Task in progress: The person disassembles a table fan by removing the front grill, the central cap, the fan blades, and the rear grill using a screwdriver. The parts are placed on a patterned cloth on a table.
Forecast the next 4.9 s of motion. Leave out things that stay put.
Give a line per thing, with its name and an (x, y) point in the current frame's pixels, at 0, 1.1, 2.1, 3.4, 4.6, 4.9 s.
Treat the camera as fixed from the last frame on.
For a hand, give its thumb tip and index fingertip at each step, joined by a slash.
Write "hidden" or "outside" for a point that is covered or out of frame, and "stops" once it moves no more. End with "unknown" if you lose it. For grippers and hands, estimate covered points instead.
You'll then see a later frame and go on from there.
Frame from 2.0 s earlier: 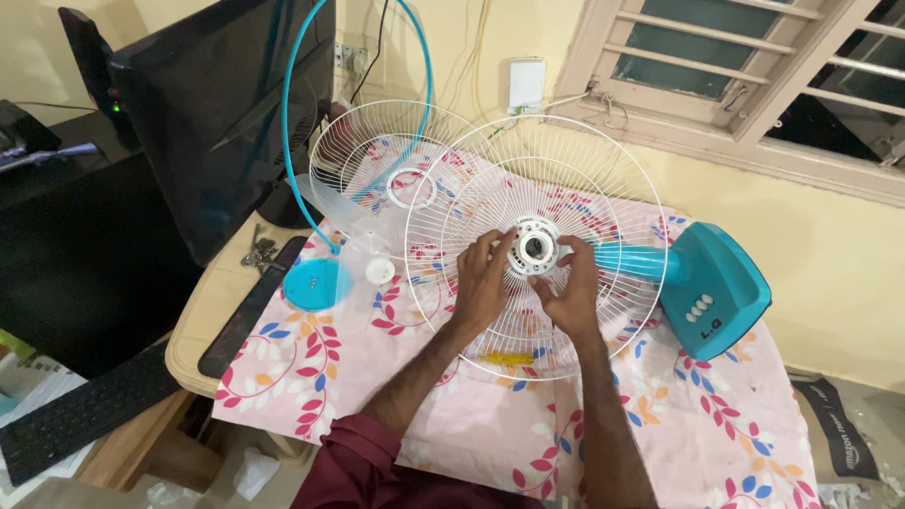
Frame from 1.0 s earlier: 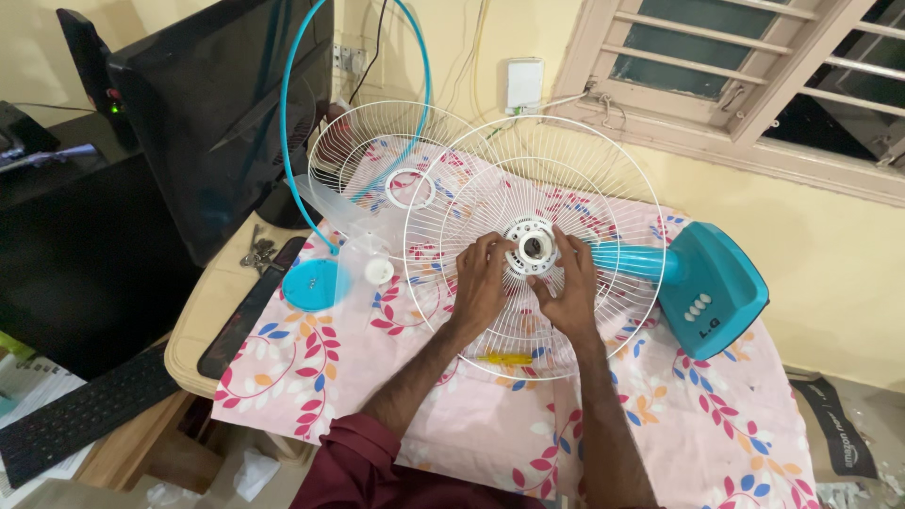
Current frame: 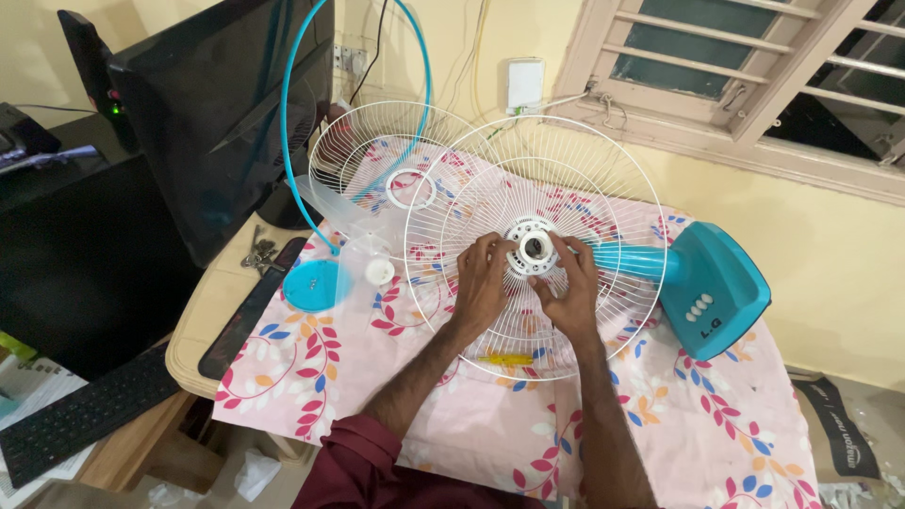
white plastic ring nut: (534, 246) (536, 257) (532, 254) (370, 225) (328, 274) (317, 286)
left hand: (501, 274)/(516, 240) (499, 274)/(513, 238) (515, 274)/(523, 236) (371, 244)/(360, 208) (338, 280)/(333, 243) (474, 260)/(486, 242)
right hand: (531, 280)/(551, 238) (530, 279)/(557, 239) (526, 279)/(541, 244) (530, 276)/(540, 253) stops

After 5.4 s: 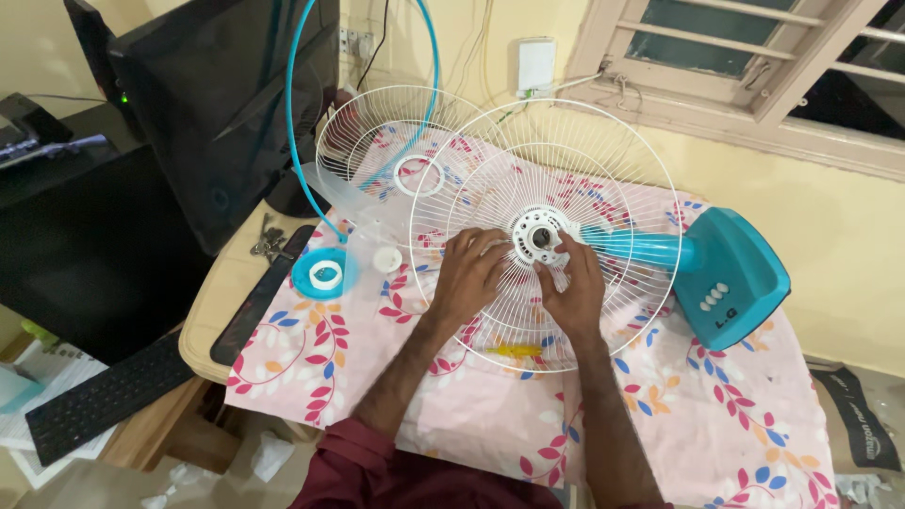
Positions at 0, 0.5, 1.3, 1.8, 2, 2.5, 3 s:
white wire rear fan grill: (542, 236) (541, 237) (543, 242) (556, 247) (551, 244) (523, 234) (512, 217)
left hand: (505, 265)/(510, 247) (528, 256)/(537, 223) (425, 225)/(411, 201) (423, 215)/(427, 195) (420, 217)/(423, 198) (391, 220)/(392, 203) (379, 216)/(382, 200)
right hand: (536, 265)/(557, 233) (540, 258)/(554, 224) (552, 265)/(562, 245) (653, 293)/(706, 283) (656, 291)/(711, 280) (633, 295)/(630, 287) (596, 304)/(599, 282)

